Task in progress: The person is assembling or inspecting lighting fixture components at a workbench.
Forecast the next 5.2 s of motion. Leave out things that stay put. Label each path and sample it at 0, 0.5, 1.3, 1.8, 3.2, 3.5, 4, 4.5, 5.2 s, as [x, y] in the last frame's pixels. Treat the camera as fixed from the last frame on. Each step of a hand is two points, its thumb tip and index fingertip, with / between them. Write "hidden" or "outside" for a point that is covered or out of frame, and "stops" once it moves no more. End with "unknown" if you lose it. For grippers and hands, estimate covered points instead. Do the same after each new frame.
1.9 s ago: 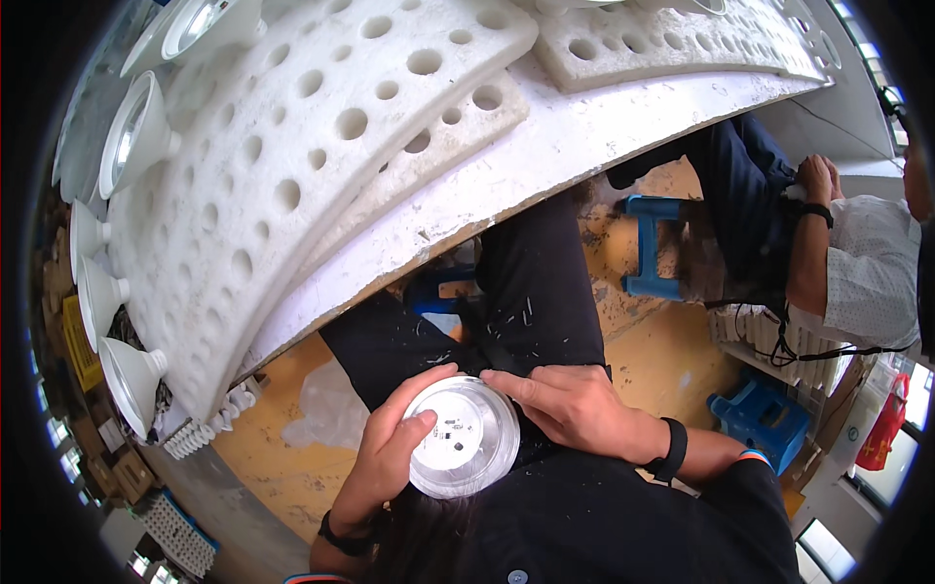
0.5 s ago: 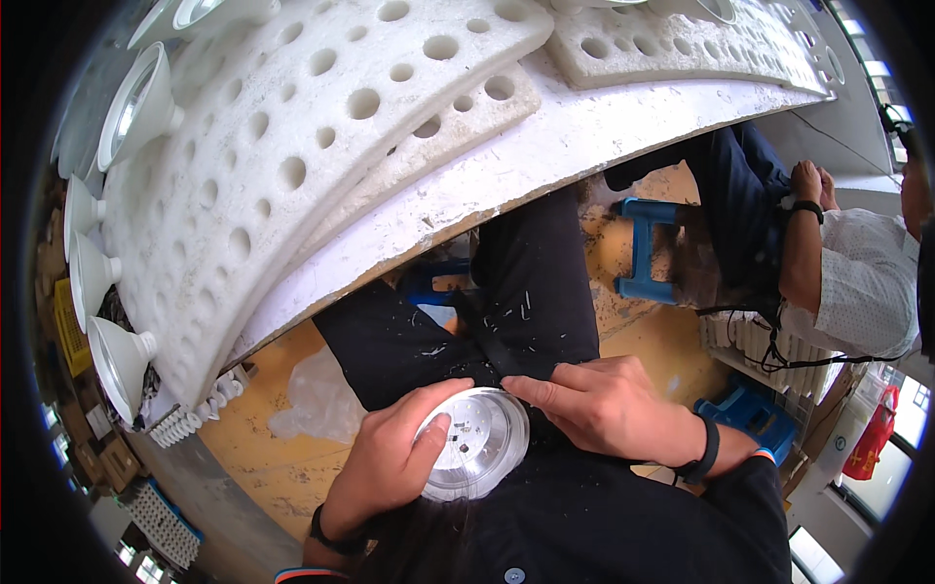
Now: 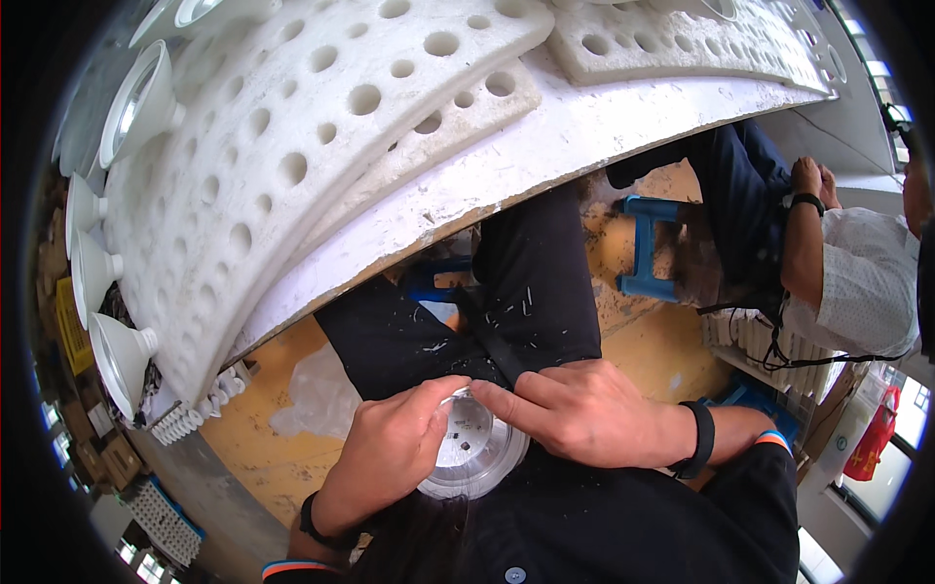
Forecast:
white cone-shaped LED lamp housing: [472, 442] [473, 442] [476, 433] [472, 434] [465, 435] [471, 433] [469, 436] [475, 433] [468, 421]
thin metal scalpel tool: hidden hidden hidden [451, 392] hidden hidden [454, 386] [476, 376] [504, 362]
left hand: [447, 408]/[460, 378] [451, 407]/[464, 377] [457, 394]/[474, 351] [457, 397]/[463, 323] [449, 400]/[470, 366] [450, 397]/[472, 365] [452, 398]/[473, 366] [469, 403]/[483, 340] [462, 404]/[472, 355]
right hand: [533, 419]/[492, 381] [545, 416]/[508, 379] [531, 401]/[507, 376] [505, 401]/[485, 390] [517, 398]/[501, 382] [526, 394]/[514, 377] [507, 394]/[483, 377] [530, 380]/[517, 366] [504, 378]/[492, 355]

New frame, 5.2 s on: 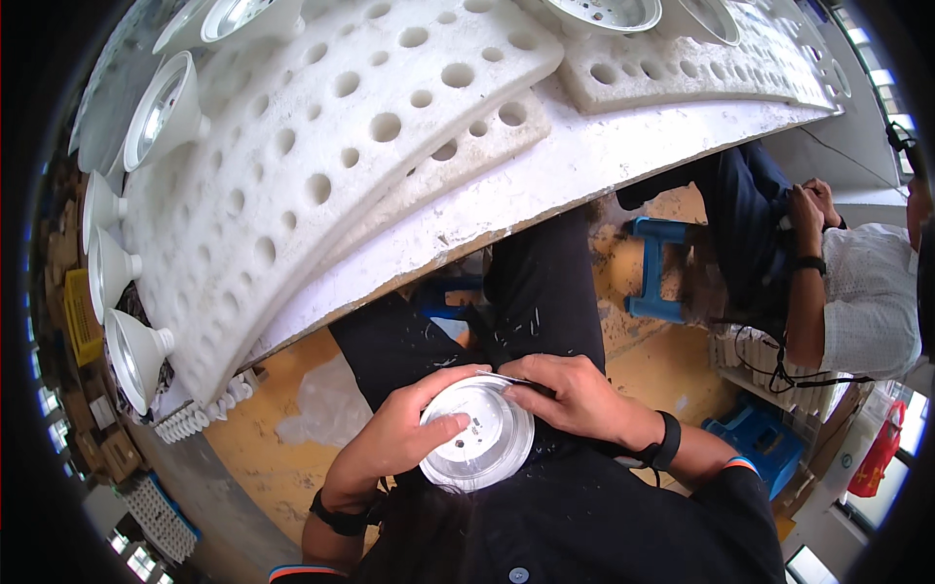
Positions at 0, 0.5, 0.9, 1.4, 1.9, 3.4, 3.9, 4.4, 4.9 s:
thin metal scalpel tool: [511, 380] [500, 383] hidden hidden hidden hidden [475, 393] [513, 378] [520, 267]
left hand: [470, 417]/[481, 371] [456, 425]/[473, 375] [470, 430]/[492, 382] [486, 440]/[502, 383] [498, 444]/[502, 342] [459, 400]/[478, 372] [474, 403]/[487, 374] [471, 401]/[485, 371] [466, 354]/[507, 310]
right hand: [511, 395]/[500, 372] [538, 407]/[513, 379] [560, 412]/[547, 397] [545, 408]/[531, 392] [511, 423]/[512, 413] [552, 396]/[517, 370] [534, 411]/[503, 385] [561, 385]/[552, 373] [542, 288]/[534, 268]

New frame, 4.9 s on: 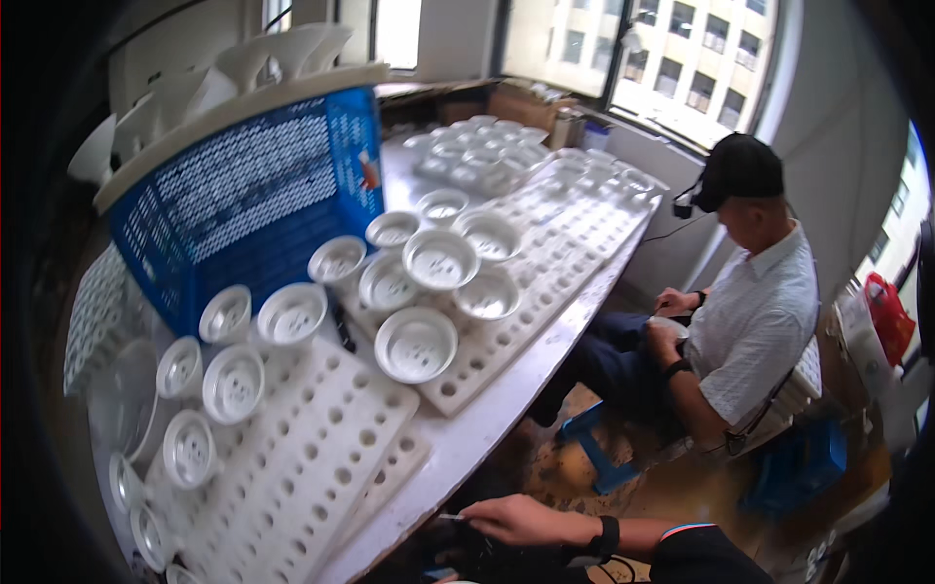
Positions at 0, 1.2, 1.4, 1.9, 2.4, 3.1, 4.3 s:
thin metal scalpel tool: [453, 517] [565, 151] [578, 142] [584, 131] [580, 122] [587, 127] [505, 386]
left hand: [442, 576]/[461, 544] [434, 575]/[426, 556] [440, 578]/[429, 557] [427, 575]/[412, 561] [412, 571]/[402, 554] unknown
right hand: [472, 523]/[463, 514] [584, 166]/[573, 157] [596, 141]/[591, 140] [601, 143]/[589, 133] [594, 139]/[582, 128] [600, 140]/[590, 130] [514, 391]/[515, 395]

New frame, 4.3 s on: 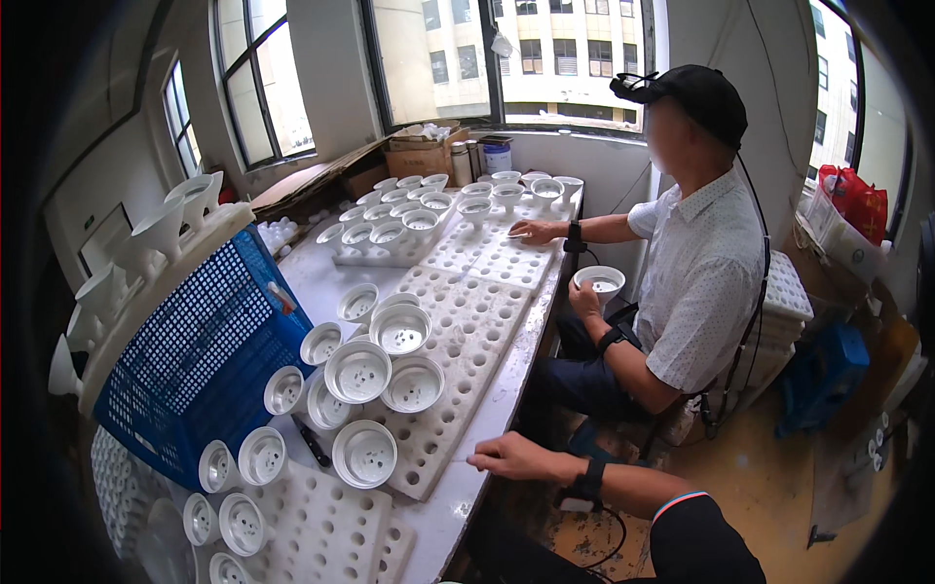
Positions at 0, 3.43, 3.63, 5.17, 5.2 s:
thin metal scalpel tool: [463, 461] [340, 518] stops
clear round plastic lens cover: hidden [535, 541] hidden outside outside
right hand: [472, 463]/[480, 463] [526, 549]/[519, 536] outside/[495, 557] outside outside

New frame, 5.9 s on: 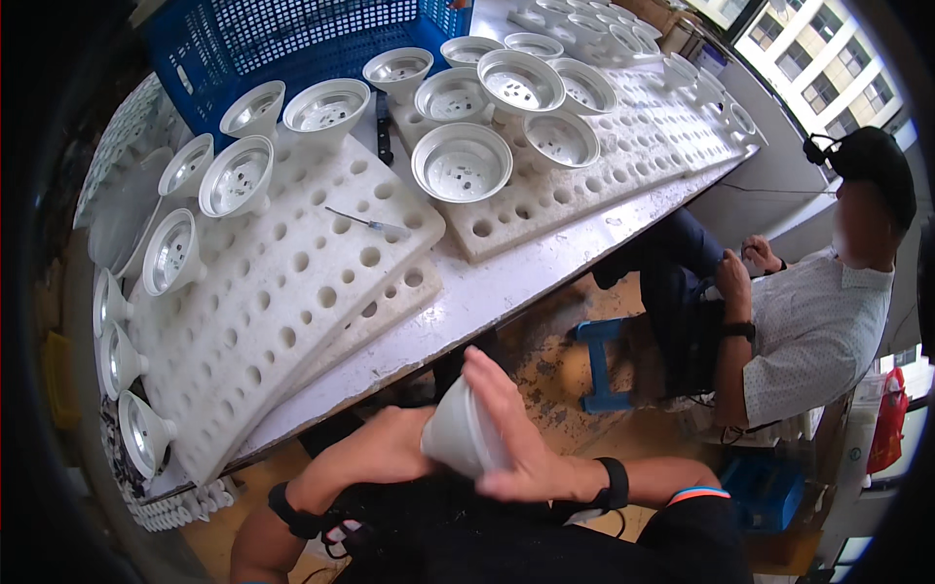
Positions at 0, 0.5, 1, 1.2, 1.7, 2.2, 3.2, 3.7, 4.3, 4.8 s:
white cone-shaped LED lamp housing: [463, 431] [435, 428] [378, 461] [391, 476] [186, 430] [113, 345] [223, 478] [146, 491] [185, 443] [204, 451]
clear round plastic lens cover: [491, 423] [495, 426] [478, 357] [484, 347] [487, 344] [489, 349] [457, 348] [433, 359] stops
left hand: [442, 465]/[457, 423] [404, 440]/[401, 427] [384, 483]/[371, 439] [378, 490]/[365, 447] [214, 493]/[122, 408] [191, 433]/[126, 333] [278, 500]/[243, 463] [145, 554]/[136, 455] [218, 505]/[182, 453] [209, 491]/[180, 461]
right hand: [476, 481]/[468, 372] [492, 426]/[467, 371] [472, 369]/[464, 311] [474, 363]/[473, 304] [480, 364]/[476, 300] [483, 366]/[478, 303] [445, 384]/[444, 306] [422, 397]/[415, 316] [424, 398]/[411, 317] [412, 385]/[408, 314]

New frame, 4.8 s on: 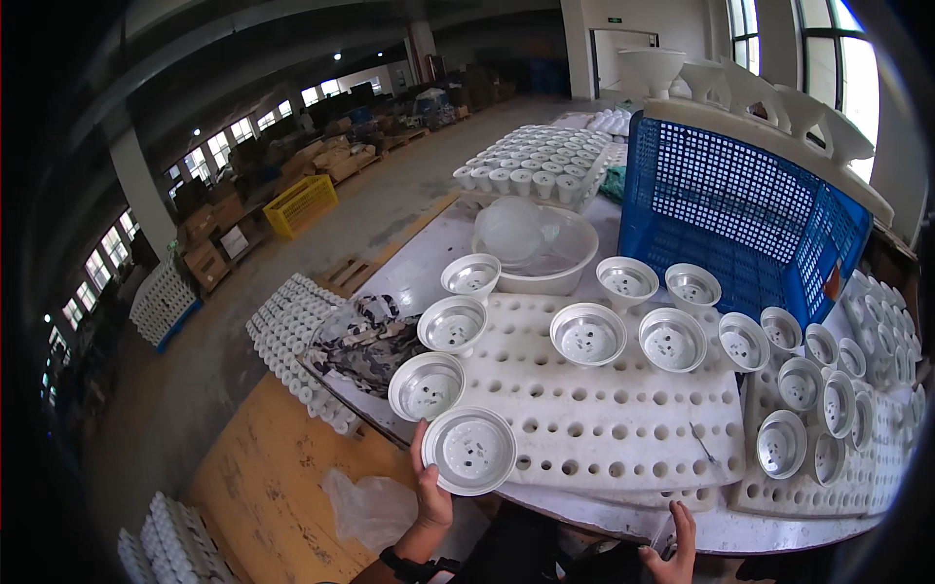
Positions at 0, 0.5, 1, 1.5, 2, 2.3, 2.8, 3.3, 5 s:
white cone-shaped LED lamp housing: [467, 450] [485, 439] stops
white cone-shaped LED lamp housing: [427, 385] [427, 385] [427, 385] [433, 382] [439, 484] [572, 555] [608, 574] outside outside
clear round plastic lens cover: [668, 540] [648, 543] [640, 549] [617, 554] [633, 559] [621, 574] [625, 578] outside outside
left hand: [433, 467]/[420, 420] [508, 454]/[493, 402] [395, 427]/[377, 398] [452, 407]/[445, 384] [414, 476]/[437, 446] [547, 579]/[560, 536] outside/[587, 553] outside outside
right hand: [638, 545]/[675, 503] [622, 553]/[656, 508] [633, 558]/[645, 512] [632, 562]/[622, 508] [622, 580]/[640, 514] outside/[628, 527] outside/[620, 541] outside outside

